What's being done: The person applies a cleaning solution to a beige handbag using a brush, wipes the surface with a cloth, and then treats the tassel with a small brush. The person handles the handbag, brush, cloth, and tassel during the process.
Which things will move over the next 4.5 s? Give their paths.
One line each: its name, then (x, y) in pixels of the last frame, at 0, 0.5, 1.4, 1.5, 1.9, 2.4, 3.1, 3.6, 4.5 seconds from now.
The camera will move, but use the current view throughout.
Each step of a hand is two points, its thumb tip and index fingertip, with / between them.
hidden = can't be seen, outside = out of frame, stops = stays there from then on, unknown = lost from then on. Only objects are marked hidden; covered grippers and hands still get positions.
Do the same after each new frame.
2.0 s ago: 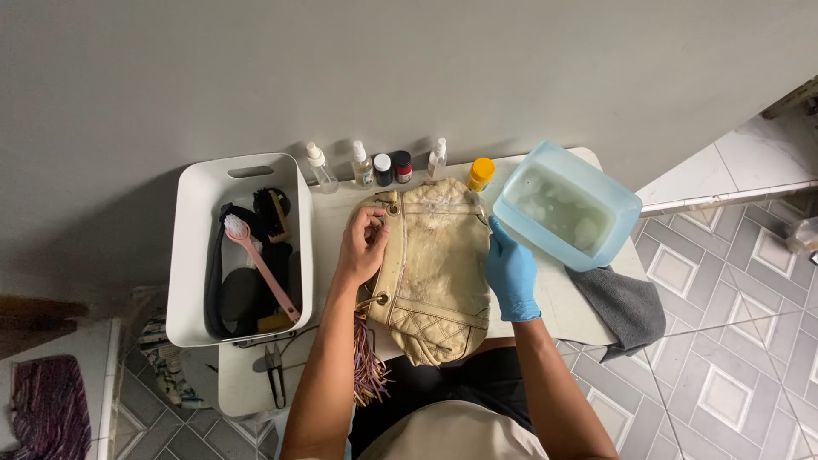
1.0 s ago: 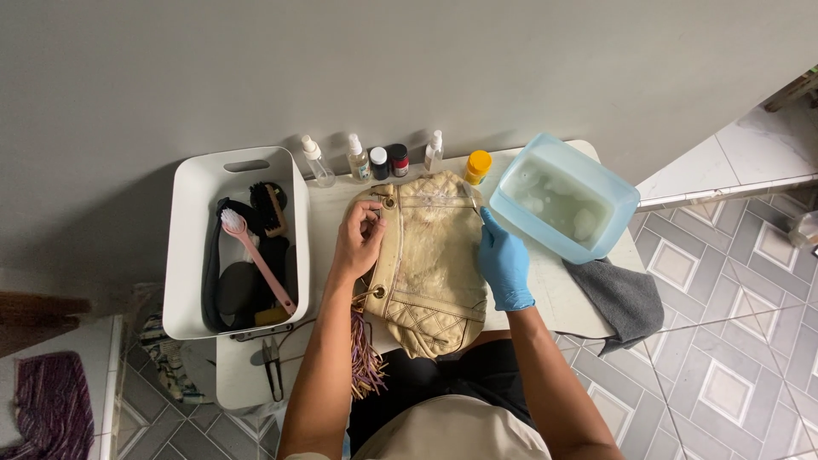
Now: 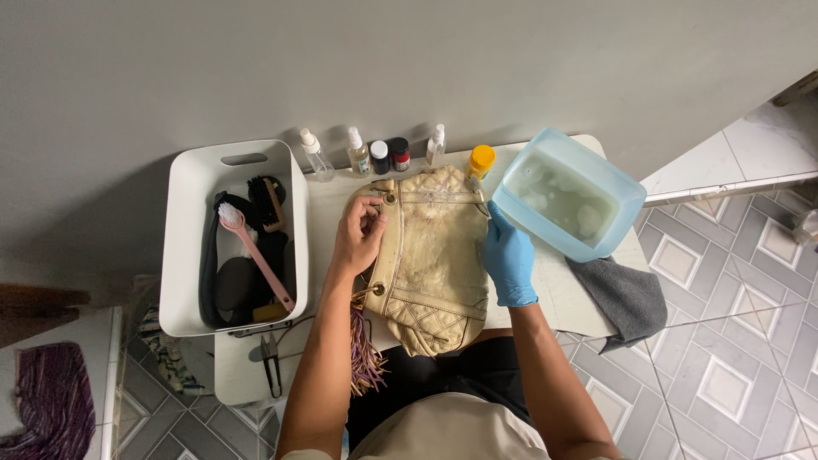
small clear-handled brush: (484, 198) (461, 202) (458, 203) (467, 200) (456, 199) (437, 200) (458, 201) (465, 199) (456, 201)
right hand: (490, 224)/(489, 204) (471, 228)/(469, 207) (468, 229)/(466, 208) (474, 225)/(471, 203) (466, 225)/(463, 202) (451, 224)/(444, 203) (471, 223)/(467, 204) stops

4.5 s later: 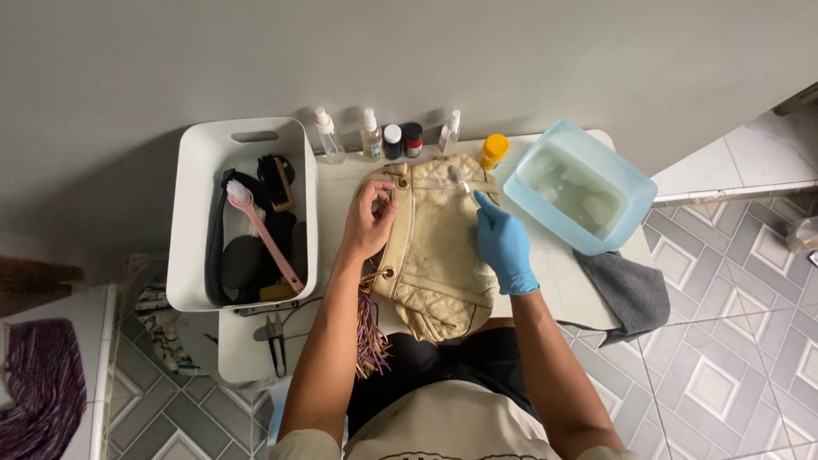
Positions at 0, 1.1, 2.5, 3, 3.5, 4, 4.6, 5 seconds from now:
small clear-handled brush: (469, 189) (478, 188) (478, 181) (494, 178) (443, 181) (468, 170) (499, 176) (474, 184)
right hand: (480, 213)/(477, 192) (489, 213)/(486, 194) (492, 207)/(484, 185) (503, 199)/(501, 179) (455, 206)/(446, 185) (475, 194)/(469, 172) (504, 196)/(503, 175) (483, 211)/(476, 189)

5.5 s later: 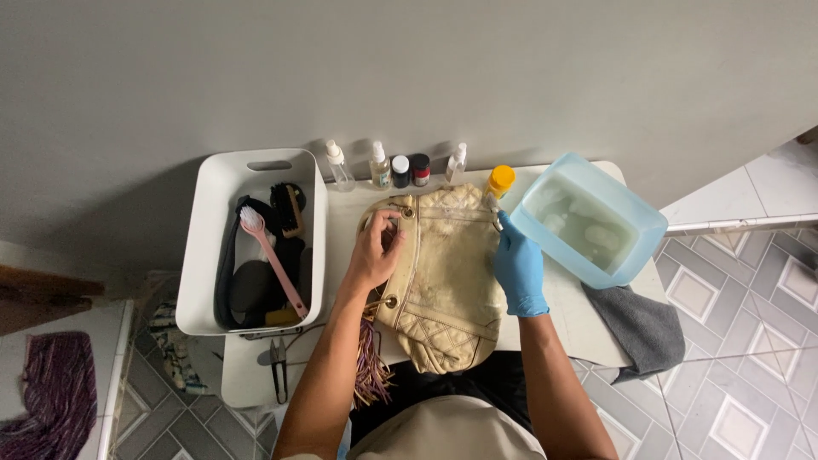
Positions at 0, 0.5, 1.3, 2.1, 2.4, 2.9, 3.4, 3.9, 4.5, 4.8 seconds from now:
small clear-handled brush: (496, 211) (470, 219) (500, 221) (458, 229) (438, 228) (455, 212) (449, 210) (453, 215) (492, 213) (499, 215)
right hand: (504, 233)/(498, 211) (484, 245)/(477, 224) (502, 248)/(501, 222) (472, 255)/(464, 230) (455, 254)/(444, 231) (465, 238)/(457, 215) (463, 235)/(454, 213) (463, 243)/(457, 218) (498, 239)/(495, 215) (502, 238)/(500, 215)

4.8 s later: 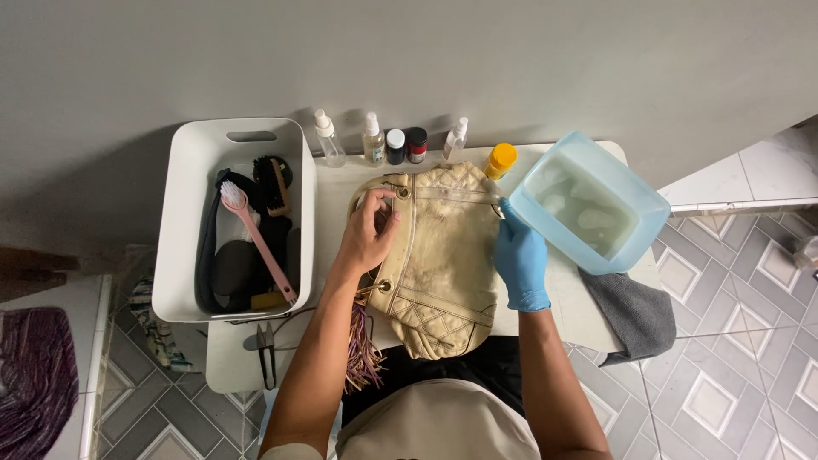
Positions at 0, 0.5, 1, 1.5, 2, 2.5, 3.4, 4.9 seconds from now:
small clear-handled brush: (498, 198) (476, 209) (492, 194) (473, 196) (431, 197) (465, 185) (478, 188) (491, 196)
right hand: (501, 222)/(500, 197) (485, 240)/(482, 215) (493, 224)/(491, 199) (483, 223)/(476, 199) (446, 225)/(434, 202) (473, 210)/(468, 186) (484, 213)/(480, 190) (494, 221)/(492, 198)

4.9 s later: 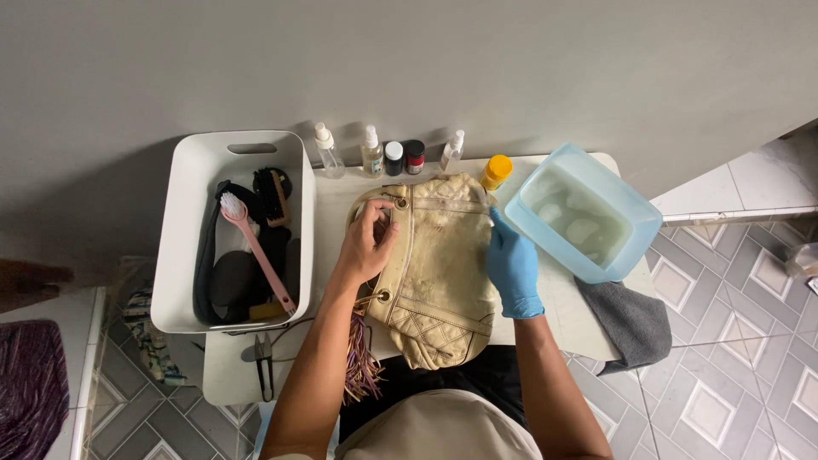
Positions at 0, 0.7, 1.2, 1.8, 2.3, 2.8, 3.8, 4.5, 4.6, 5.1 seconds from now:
small clear-handled brush: (488, 204) (494, 210) (568, 200) (439, 244) (419, 258) (441, 273) (440, 248) (460, 223) (445, 279) (470, 281)
left hand: (394, 222)/(390, 206) (395, 221)/(391, 204) (395, 223)/(390, 207) (389, 221)/(387, 206) (379, 214)/(384, 203) stops
right hand: (491, 229)/(489, 206) (500, 231)/(495, 211) (581, 210)/(576, 197) (460, 262)/(448, 249) (439, 272)/(423, 260) (457, 279)/(446, 272) (456, 259)/(450, 252) (469, 245)/(464, 237) (461, 283)/(453, 277) (488, 299)/(478, 288)

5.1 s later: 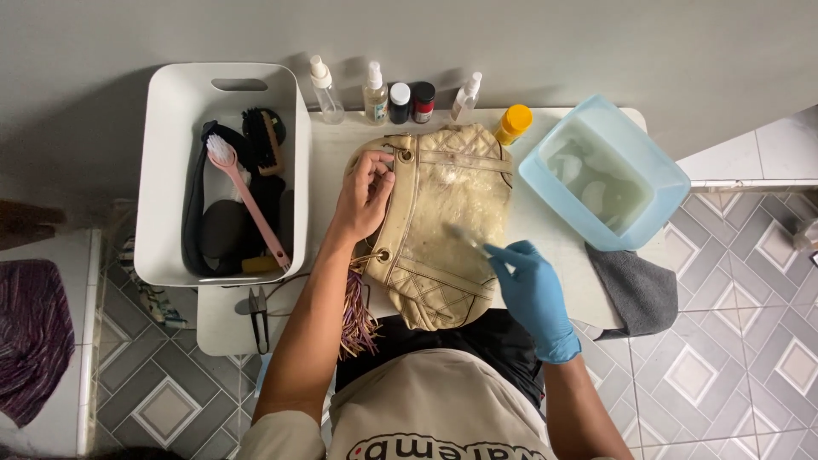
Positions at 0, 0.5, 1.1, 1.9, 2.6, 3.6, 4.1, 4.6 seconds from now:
small clear-handled brush: (477, 243) (467, 247) (451, 278) (474, 291) (489, 303) (486, 291) (468, 283) (445, 284)
right hand: (495, 262)/(485, 251) (489, 259)/(478, 251) (466, 280)/(457, 276) (490, 295)/(485, 287) (505, 307)/(504, 302) (503, 296)/(501, 292) (484, 285)/(483, 281) (461, 287)/(462, 283)

